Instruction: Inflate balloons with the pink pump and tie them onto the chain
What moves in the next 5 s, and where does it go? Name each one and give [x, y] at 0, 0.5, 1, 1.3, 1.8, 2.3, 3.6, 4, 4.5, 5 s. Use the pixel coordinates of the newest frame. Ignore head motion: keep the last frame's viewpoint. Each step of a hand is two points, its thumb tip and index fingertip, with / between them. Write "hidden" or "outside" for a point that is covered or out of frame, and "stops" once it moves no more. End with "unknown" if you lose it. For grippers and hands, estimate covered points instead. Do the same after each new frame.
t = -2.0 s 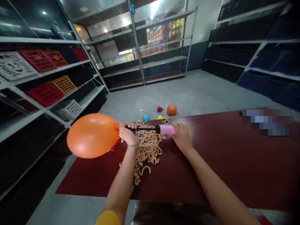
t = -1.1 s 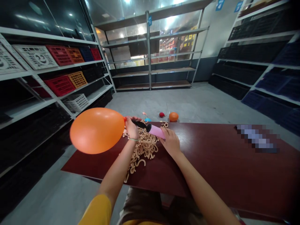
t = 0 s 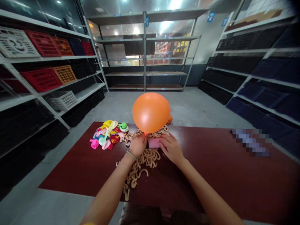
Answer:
large orange balloon: [151, 113] [159, 115] [165, 108] [170, 108] [141, 109] [160, 115] [163, 120] [160, 120] [161, 121] [163, 120]
beige plastic hook link: hidden hidden hidden hidden hidden hidden [162, 144] [166, 136] [167, 122] [145, 123]
left hand: [146, 135]/[145, 139] [146, 138]/[145, 141] [151, 136]/[150, 141] [150, 134]/[151, 140] [146, 133]/[146, 135] [148, 136]/[147, 137] [150, 137]/[150, 137] [150, 137]/[150, 138] [149, 137]/[150, 137] [147, 135]/[148, 135]
right hand: [160, 142]/[157, 138] [146, 137]/[146, 129] [154, 131]/[153, 129] [155, 130]/[153, 129] [154, 144]/[154, 144] [156, 164]/[155, 164] [166, 143]/[165, 143] [172, 131]/[173, 130] [166, 107]/[170, 105] [146, 118]/[146, 120]

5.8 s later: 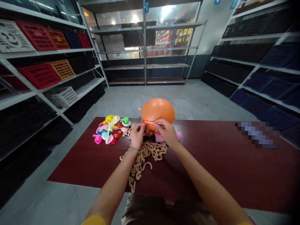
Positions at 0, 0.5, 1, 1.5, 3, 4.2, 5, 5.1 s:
large orange balloon: [158, 113] [155, 105] [154, 112] [157, 114] [158, 114] [158, 114] [156, 113] [154, 114]
beige plastic hook link: [149, 122] [153, 125] [154, 127] [156, 128] [154, 133] [153, 128] [152, 134] [152, 135]
left hand: [144, 125]/[145, 127] [150, 127]/[150, 130] [149, 127]/[150, 129] [150, 128]/[149, 126] [160, 137]/[156, 138] [152, 127]/[153, 134] [156, 133]/[154, 132] [156, 135]/[155, 134]
right hand: [156, 125]/[155, 124] [160, 124]/[160, 127] [161, 123]/[161, 127] [164, 123]/[163, 126] [159, 132]/[156, 129] [162, 128]/[161, 128] [159, 130]/[155, 129] [158, 131]/[155, 130]

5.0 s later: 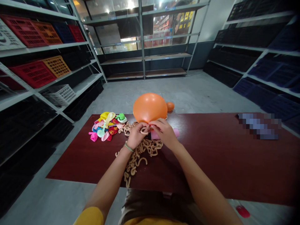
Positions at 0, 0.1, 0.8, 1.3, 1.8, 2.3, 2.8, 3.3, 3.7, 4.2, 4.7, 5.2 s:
large orange balloon: [150, 108] [148, 108] [150, 110] [141, 107] [146, 109] [149, 109] [147, 109] [147, 109] [150, 109] stops
left hand: [150, 129]/[149, 128] [150, 130]/[150, 129] [146, 129]/[144, 128] [145, 131]/[144, 130] [148, 130]/[147, 130] [143, 125]/[144, 125] [148, 132]/[155, 130] [148, 131]/[152, 129] [147, 127]/[148, 124] [145, 125]/[146, 125] stops
right hand: [153, 125]/[149, 124] [152, 126]/[149, 126] [150, 129]/[149, 130] [150, 129]/[146, 128] [152, 128]/[150, 130] [157, 124]/[155, 124] [155, 125]/[154, 127] [156, 124]/[156, 127] [157, 123]/[155, 125] [159, 123]/[157, 123] [152, 127]/[152, 124] [153, 127]/[153, 129]

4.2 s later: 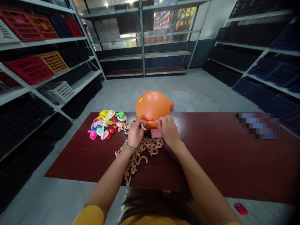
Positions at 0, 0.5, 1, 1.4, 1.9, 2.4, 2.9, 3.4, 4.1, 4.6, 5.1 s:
large orange balloon: [153, 108] [149, 107] [152, 108] [151, 108] [153, 100] [161, 100] hidden hidden hidden hidden hidden
pink and black hand pump: [155, 133] [155, 133] [155, 133] [155, 133] [155, 133] [155, 133] [153, 133] [144, 135] [156, 125] stops
beige plastic hook link: [147, 124] [145, 123] [145, 125] [144, 124] [149, 109] [162, 108] hidden hidden hidden hidden hidden
light pink balloon: hidden hidden hidden hidden hidden hidden hidden [103, 135] [130, 117] [133, 118] [135, 123]
left hand: [145, 124]/[146, 123] [144, 122]/[145, 123] [144, 122]/[146, 124] [142, 121]/[143, 122] [147, 109]/[147, 110] [158, 110]/[157, 103] [113, 127]/[112, 123] [107, 135]/[106, 136] [125, 113]/[129, 113] [133, 117]/[133, 115] [131, 117]/[132, 118]
right hand: [159, 122]/[158, 122] [153, 126]/[153, 123] [153, 126]/[154, 127] [155, 126]/[155, 128] [161, 123]/[160, 123] [161, 134]/[160, 129] [159, 137]/[156, 128] [151, 139]/[149, 130] [161, 131]/[161, 121] stops

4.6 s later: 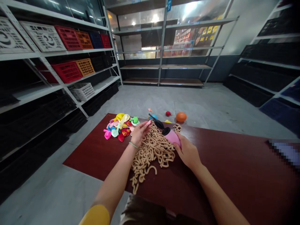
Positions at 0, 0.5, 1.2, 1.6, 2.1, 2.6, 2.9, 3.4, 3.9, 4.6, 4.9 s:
pink and black hand pump: [171, 135] [170, 135] [165, 138] [165, 137] [165, 138] [162, 138] [162, 138] [163, 138] [163, 138] [163, 137] [160, 138]
light pink balloon: [148, 124] [148, 130] [139, 126] [138, 124] [140, 122] [136, 125] [136, 123] [137, 124] [139, 124] [140, 122] [137, 125]
left hand: [148, 124]/[148, 122] [146, 124]/[147, 124] [139, 121]/[140, 117] [141, 120]/[141, 117] [143, 121]/[144, 118] [142, 122]/[139, 122] [141, 122]/[142, 121] [140, 121]/[143, 120] [143, 121]/[146, 122] [145, 122]/[149, 122] [139, 122]/[145, 124]
right hand: [175, 143]/[176, 132] [176, 143]/[175, 132] [170, 146]/[171, 135] [171, 146]/[171, 135] [171, 145]/[172, 135] [168, 146]/[170, 136] [167, 146]/[169, 136] [168, 146]/[170, 136] [169, 146]/[170, 136] [169, 145]/[170, 136] [166, 146]/[166, 136]

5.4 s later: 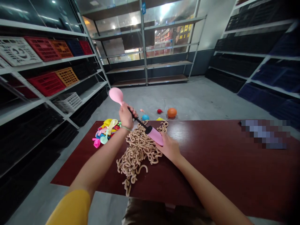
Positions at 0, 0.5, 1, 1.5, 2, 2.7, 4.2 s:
pink and black hand pump: [153, 133] [155, 133] [153, 135] [149, 139] [153, 135] [162, 138] [166, 134]
light pink balloon: [116, 95] [130, 108] [116, 106] [92, 113] [119, 115] [107, 121] [134, 111]
left hand: [124, 102]/[129, 108] [142, 113]/[143, 120] [130, 111]/[132, 117] [112, 114]/[112, 117] [135, 120]/[138, 127] [124, 118]/[125, 123] [150, 115]/[152, 122]
right hand: [157, 142]/[159, 133] [158, 142]/[160, 134] [158, 143]/[160, 135] [157, 144]/[156, 135] [159, 143]/[159, 134] [169, 143]/[169, 135] [171, 141]/[171, 133]

